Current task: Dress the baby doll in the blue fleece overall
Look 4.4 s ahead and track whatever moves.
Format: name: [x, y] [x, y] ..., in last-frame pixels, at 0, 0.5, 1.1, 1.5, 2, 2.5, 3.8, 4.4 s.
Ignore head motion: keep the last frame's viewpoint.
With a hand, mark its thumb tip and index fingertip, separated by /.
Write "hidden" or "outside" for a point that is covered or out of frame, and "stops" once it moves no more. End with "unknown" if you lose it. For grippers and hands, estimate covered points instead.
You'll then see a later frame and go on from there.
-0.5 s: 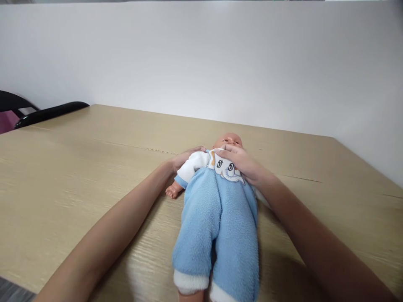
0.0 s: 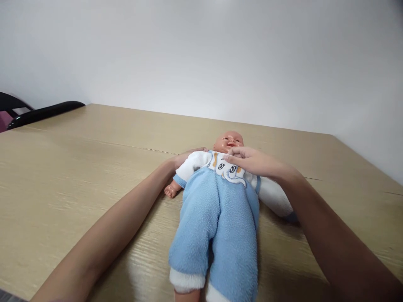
right hand: [221, 158]/[229, 166] [219, 161]/[223, 166] [221, 162]/[229, 168] [224, 161]/[231, 167] [276, 209]/[274, 189] [289, 196]/[301, 172] [256, 187]/[251, 174] [251, 187]/[249, 175]

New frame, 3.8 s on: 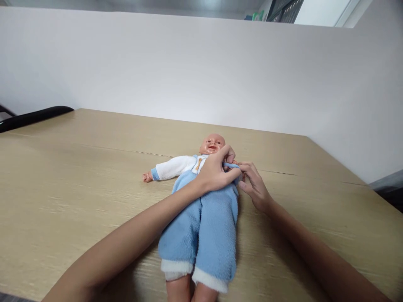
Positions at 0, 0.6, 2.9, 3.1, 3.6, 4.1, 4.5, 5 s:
left hand: [237, 170]/[231, 164] [238, 167]/[229, 160] [223, 158]/[225, 155] [225, 160]/[227, 159] [227, 161]/[226, 160] [228, 160]/[225, 160] [216, 162]/[214, 158] [182, 174]/[179, 180]

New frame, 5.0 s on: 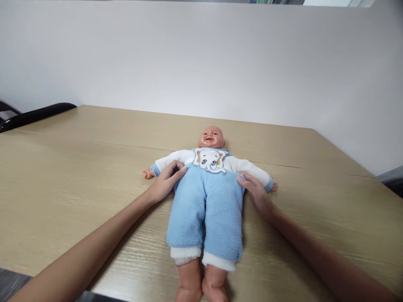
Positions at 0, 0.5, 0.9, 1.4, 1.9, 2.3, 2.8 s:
left hand: [187, 167]/[183, 173] [188, 169]/[188, 172] [186, 166]/[188, 164] [187, 166]/[188, 164] [193, 161]/[194, 159] [250, 181]/[254, 163] [251, 175]/[248, 163]
right hand: [237, 176]/[242, 186] [239, 174]/[239, 175] [243, 173]/[240, 168] [239, 176]/[238, 170] [264, 185]/[266, 170] [268, 186]/[273, 176] [270, 191]/[277, 172]

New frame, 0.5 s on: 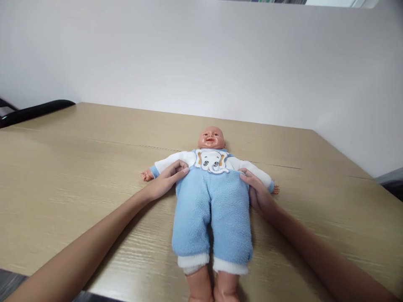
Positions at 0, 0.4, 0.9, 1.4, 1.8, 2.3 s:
left hand: [189, 169]/[188, 172] [186, 166]/[189, 164] [187, 166]/[189, 164] [194, 161]/[195, 159] [250, 182]/[254, 164] [252, 175]/[249, 164]
right hand: [240, 174]/[240, 175] [244, 173]/[241, 169] [240, 176]/[238, 170] [264, 186]/[266, 170] [268, 187]/[273, 177] [271, 192]/[278, 172]

